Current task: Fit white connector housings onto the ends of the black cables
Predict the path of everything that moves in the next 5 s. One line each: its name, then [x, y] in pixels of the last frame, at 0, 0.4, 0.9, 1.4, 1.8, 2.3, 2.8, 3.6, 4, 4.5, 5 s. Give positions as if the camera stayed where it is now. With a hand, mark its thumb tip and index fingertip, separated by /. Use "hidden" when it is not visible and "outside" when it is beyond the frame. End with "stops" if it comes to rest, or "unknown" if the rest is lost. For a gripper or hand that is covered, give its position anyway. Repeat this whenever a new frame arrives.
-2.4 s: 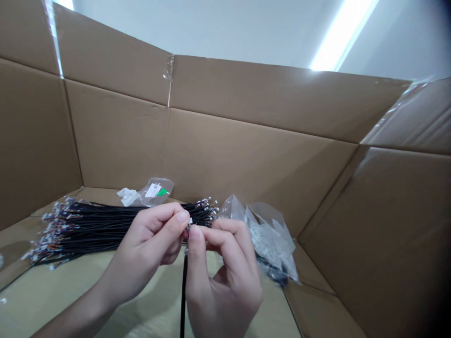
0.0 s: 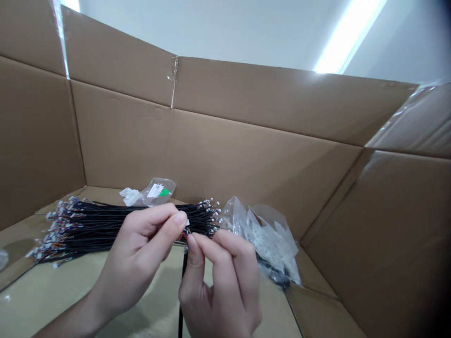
black cable with white connector ends: [181, 291] [179, 296] [179, 300] [184, 292] [177, 292] [176, 292] stops
left hand: [185, 212]/[164, 245] [187, 215]/[162, 248] [192, 220]/[162, 251] [190, 214]/[167, 245] [186, 210]/[166, 239] [186, 209]/[164, 237] [188, 208]/[169, 234] [190, 211]/[169, 239] [193, 212]/[172, 240] [192, 213]/[172, 241] [191, 215]/[171, 246]
right hand: [197, 235]/[192, 241] [196, 234]/[193, 239] [195, 235]/[192, 241] [200, 232]/[193, 241] [198, 230]/[192, 244] [199, 232]/[192, 241] [189, 235]/[184, 234] [192, 233]/[194, 250] [192, 233]/[194, 251] [191, 231]/[193, 257] [187, 231]/[191, 253]

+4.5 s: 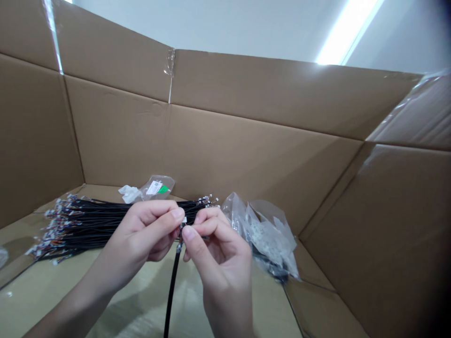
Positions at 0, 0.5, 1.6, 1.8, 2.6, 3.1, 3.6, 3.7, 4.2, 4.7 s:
left hand: [187, 209]/[168, 237] [187, 211]/[168, 242] [181, 210]/[155, 241] [182, 209]/[156, 240] [182, 210]/[158, 242] [184, 211]/[158, 240] [184, 211]/[157, 238] [182, 208]/[158, 236] [182, 206]/[159, 232] [191, 205]/[172, 231]
right hand: [187, 226]/[188, 252] [183, 227]/[186, 248] [192, 235]/[184, 239] [191, 236]/[184, 240] [193, 238]/[183, 241] [193, 234]/[181, 240] [192, 230]/[181, 236] [190, 227]/[181, 234] [184, 230]/[181, 241] [187, 234]/[180, 240]

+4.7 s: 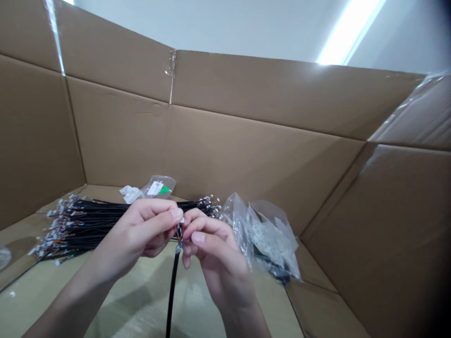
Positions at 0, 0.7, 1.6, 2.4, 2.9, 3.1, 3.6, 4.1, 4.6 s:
black cable with white connector ends: [171, 289] [170, 289] [170, 292] [176, 305] [177, 292] stops
left hand: [193, 206]/[174, 232] [187, 210]/[163, 239] [185, 212]/[162, 241] [186, 217]/[159, 242] [186, 210]/[162, 240] [185, 211]/[163, 240] [185, 211]/[162, 240] [182, 210]/[160, 238] [187, 212]/[162, 240]
right hand: [189, 236]/[182, 241] [190, 232]/[188, 249] [192, 233]/[183, 244] [193, 235]/[179, 244] [195, 235]/[184, 241] [195, 233]/[185, 242] [195, 232]/[185, 241] [186, 233]/[179, 242] [186, 227]/[181, 243]

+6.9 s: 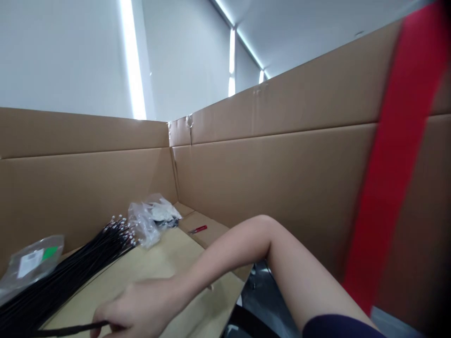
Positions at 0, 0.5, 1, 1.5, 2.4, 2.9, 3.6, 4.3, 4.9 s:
black cable with white connector ends: [81, 329] [140, 255] [153, 196] [119, 195] [68, 123] [67, 157] [39, 293] hidden hidden
right hand: outside [146, 247]/[134, 246] [151, 190]/[149, 184] [134, 190]/[138, 184] [110, 135]/[119, 133] [89, 159]/[102, 154] [66, 271]/[74, 266] [66, 274]/[70, 262] [63, 275]/[69, 264]

